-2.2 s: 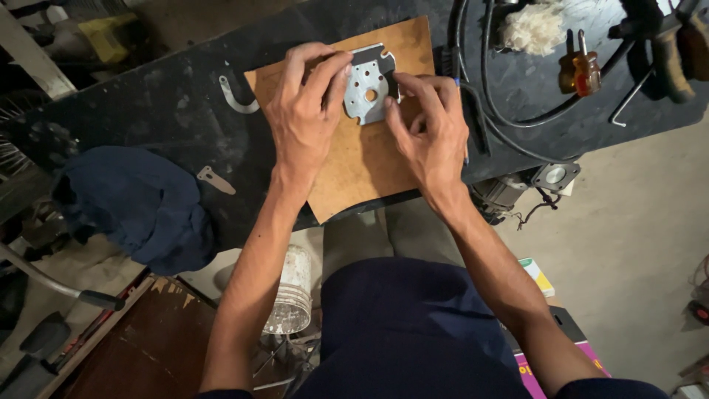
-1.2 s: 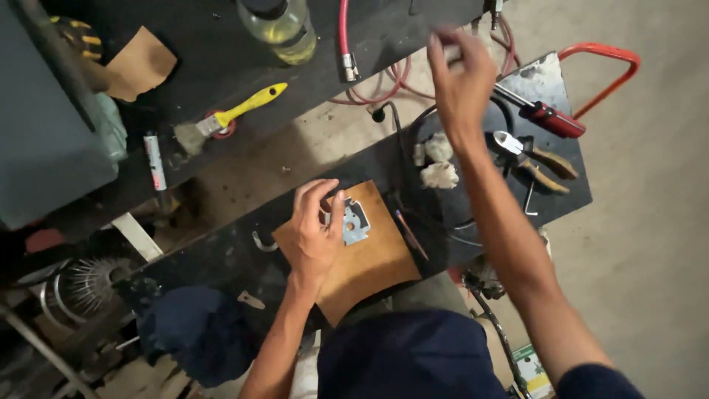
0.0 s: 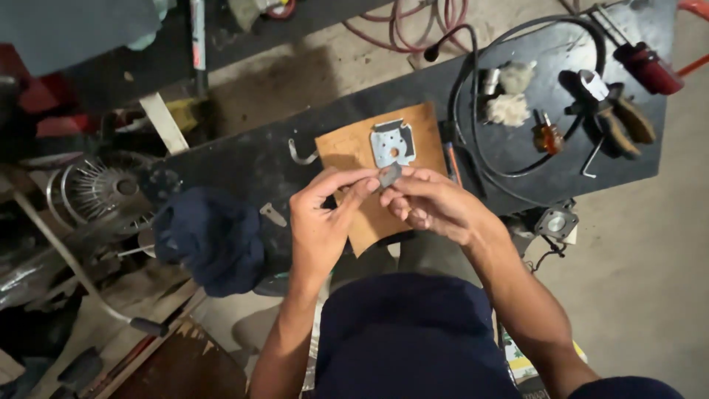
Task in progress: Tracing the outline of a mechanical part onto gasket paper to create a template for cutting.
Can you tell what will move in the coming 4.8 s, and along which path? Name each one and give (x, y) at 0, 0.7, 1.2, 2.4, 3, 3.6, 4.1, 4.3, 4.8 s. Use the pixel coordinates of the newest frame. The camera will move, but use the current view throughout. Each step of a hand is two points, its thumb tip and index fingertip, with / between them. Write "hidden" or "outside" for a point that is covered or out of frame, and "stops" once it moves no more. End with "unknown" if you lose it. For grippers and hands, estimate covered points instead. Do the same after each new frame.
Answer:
small curved gray metal strip: (389, 175) (408, 189) (403, 182) (395, 168) (378, 145) (379, 153) (392, 170) stops
left hand: (380, 179)/(380, 171) (399, 189)/(398, 182) (393, 184)/(390, 179) (388, 171)/(383, 167) (372, 135)/(370, 131) (371, 147)/(372, 138) (399, 188)/(402, 183) (381, 175)/(379, 162) (386, 169)/(382, 165)
right hand: (395, 185)/(388, 186) (412, 191)/(414, 188) (409, 185)/(400, 191) (409, 176)/(406, 178) (408, 174)/(402, 178) (408, 174)/(402, 176) (404, 176)/(396, 173) (406, 176)/(402, 171) (407, 171)/(419, 162)

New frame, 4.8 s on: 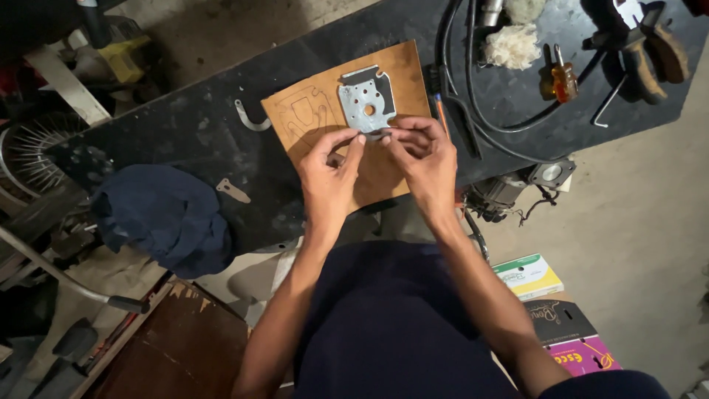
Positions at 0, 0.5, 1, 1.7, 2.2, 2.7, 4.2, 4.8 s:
small curved gray metal strip: (374, 135) (378, 129) (380, 131) (381, 136) (381, 136) (382, 155) (213, 145) hidden
left hand: (359, 138)/(355, 131) (362, 132)/(358, 124) (361, 143)/(363, 127) (367, 151)/(365, 134) (369, 149)/(366, 137) (365, 159)/(368, 154) (210, 154)/(182, 146) (269, 36)/(243, 5)
right hand: (386, 138)/(401, 123) (386, 135)/(400, 122) (393, 131)/(403, 119) (397, 133)/(401, 122) (394, 135)/(401, 121) (383, 160)/(394, 137) (418, 146)/(423, 120) outside

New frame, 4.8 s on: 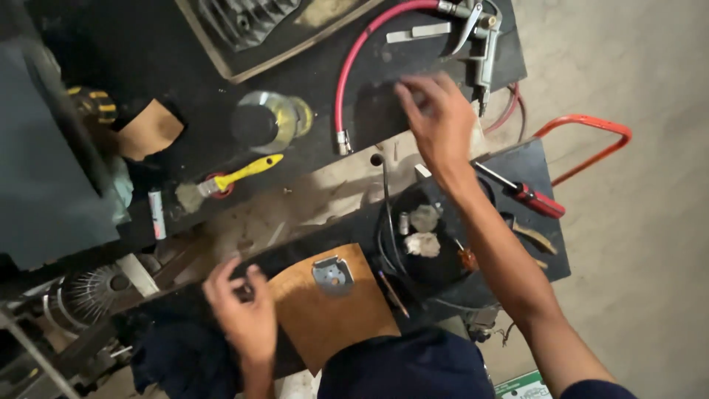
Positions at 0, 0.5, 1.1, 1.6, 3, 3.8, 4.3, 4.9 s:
small thin dark metal shim: hidden (399, 67) (390, 62) (393, 56) (379, 125) (377, 128) (357, 129) (335, 130)
left hand: (251, 270)/(237, 259) (335, 203)/(328, 187) (391, 69)/(382, 56) (389, 66)/(387, 59) (384, 123)/(392, 113) (382, 122)/(389, 115) (290, 187)/(294, 179) (220, 45)/outside
right hand: (398, 90)/(400, 82) (386, 57)/(388, 53) (397, 67)/(398, 55) (413, 57)/(411, 45) outside outside (397, 67)/(399, 56) (341, 132)/(343, 124)

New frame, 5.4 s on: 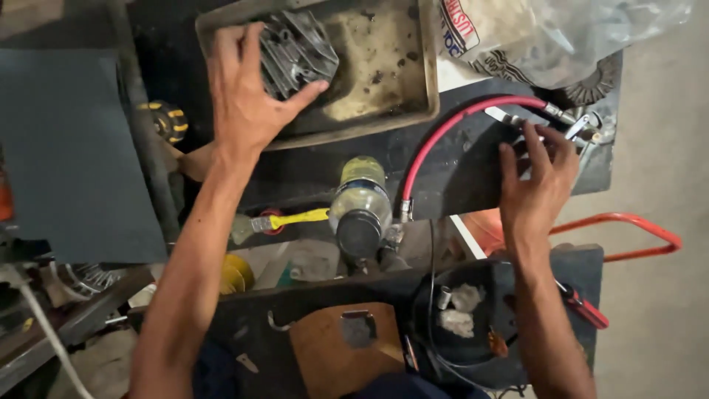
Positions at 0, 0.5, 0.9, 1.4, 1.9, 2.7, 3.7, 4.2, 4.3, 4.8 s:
finned metal cylinder head: (290, 53) (245, 71) (249, 70) (310, 62) (265, 148) hidden hidden hidden hidden hidden
dark blue cloth: (213, 371) (213, 371) (213, 371) (213, 371) (213, 371) (213, 371) (197, 390) (196, 375) stops
left hand: (325, 75)/(263, 31) (163, 42)/(220, 10) (174, 40)/(230, 5) (341, 94)/(290, 25) (213, 190)/(226, 140) outside/(198, 398) outside (104, 274)/(91, 267) (111, 259)/(100, 250) (125, 233)/(102, 231)
right hand: (508, 144)/(528, 121) (514, 133)/(520, 121) (512, 137)/(519, 124) (516, 139)/(520, 130) (501, 224)/(509, 211) outside/(279, 398) outside/(152, 396) (143, 284)/(141, 270) (135, 292)/(133, 275) (152, 292)/(160, 280)

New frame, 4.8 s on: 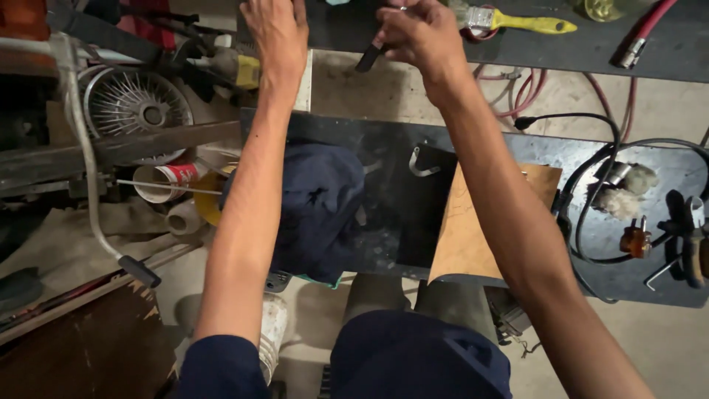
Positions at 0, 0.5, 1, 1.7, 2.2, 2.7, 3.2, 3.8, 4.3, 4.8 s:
small thin dark metal shim: hidden (401, 67) (460, 153) (524, 245) (523, 211) (524, 205) (524, 200) (533, 206) hidden hidden
shiny U-shaped metal piece: hidden (288, 13) (333, 100) (505, 245) (516, 211) (514, 207) (513, 203) (524, 205) (532, 185) (529, 181)
left hand: outside (281, 11)/(275, 15) (341, 114)/(335, 106) (516, 256)/(508, 249) (519, 219)/(509, 199) (513, 220)/(512, 201) (511, 220)/(513, 200) (534, 215)/(535, 207) (530, 193)/(524, 182) (519, 193)/(516, 182)
right hand: (385, 15)/(383, 15) (403, 66)/(399, 60) (421, 177)/(415, 161) (526, 253)/(526, 247) (531, 219)/(531, 217) (532, 211)/(529, 209) (532, 206)/(531, 205) (551, 210)/(543, 202) (541, 199)/(548, 189) (539, 197)/(544, 189)

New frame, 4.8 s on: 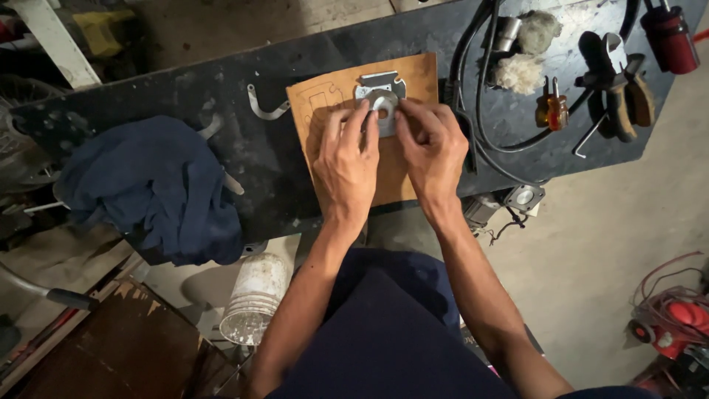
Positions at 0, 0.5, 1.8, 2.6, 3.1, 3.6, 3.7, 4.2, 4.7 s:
left hand: (376, 115)/(367, 103) (373, 119)/(367, 102) (375, 128)/(367, 109) (372, 128)/(362, 108) (418, 151)/(407, 107) (423, 148)/(403, 105) (422, 149)/(403, 105) (409, 150)/(404, 110) (409, 147)/(404, 103)
right hand: (401, 113)/(404, 100) (398, 112)/(401, 100) (420, 106)/(421, 99) (419, 108)/(416, 101) (432, 109)/(429, 98) (444, 112)/(443, 102) (448, 110)/(447, 100) (405, 116)/(395, 86) (419, 114)/(415, 82)

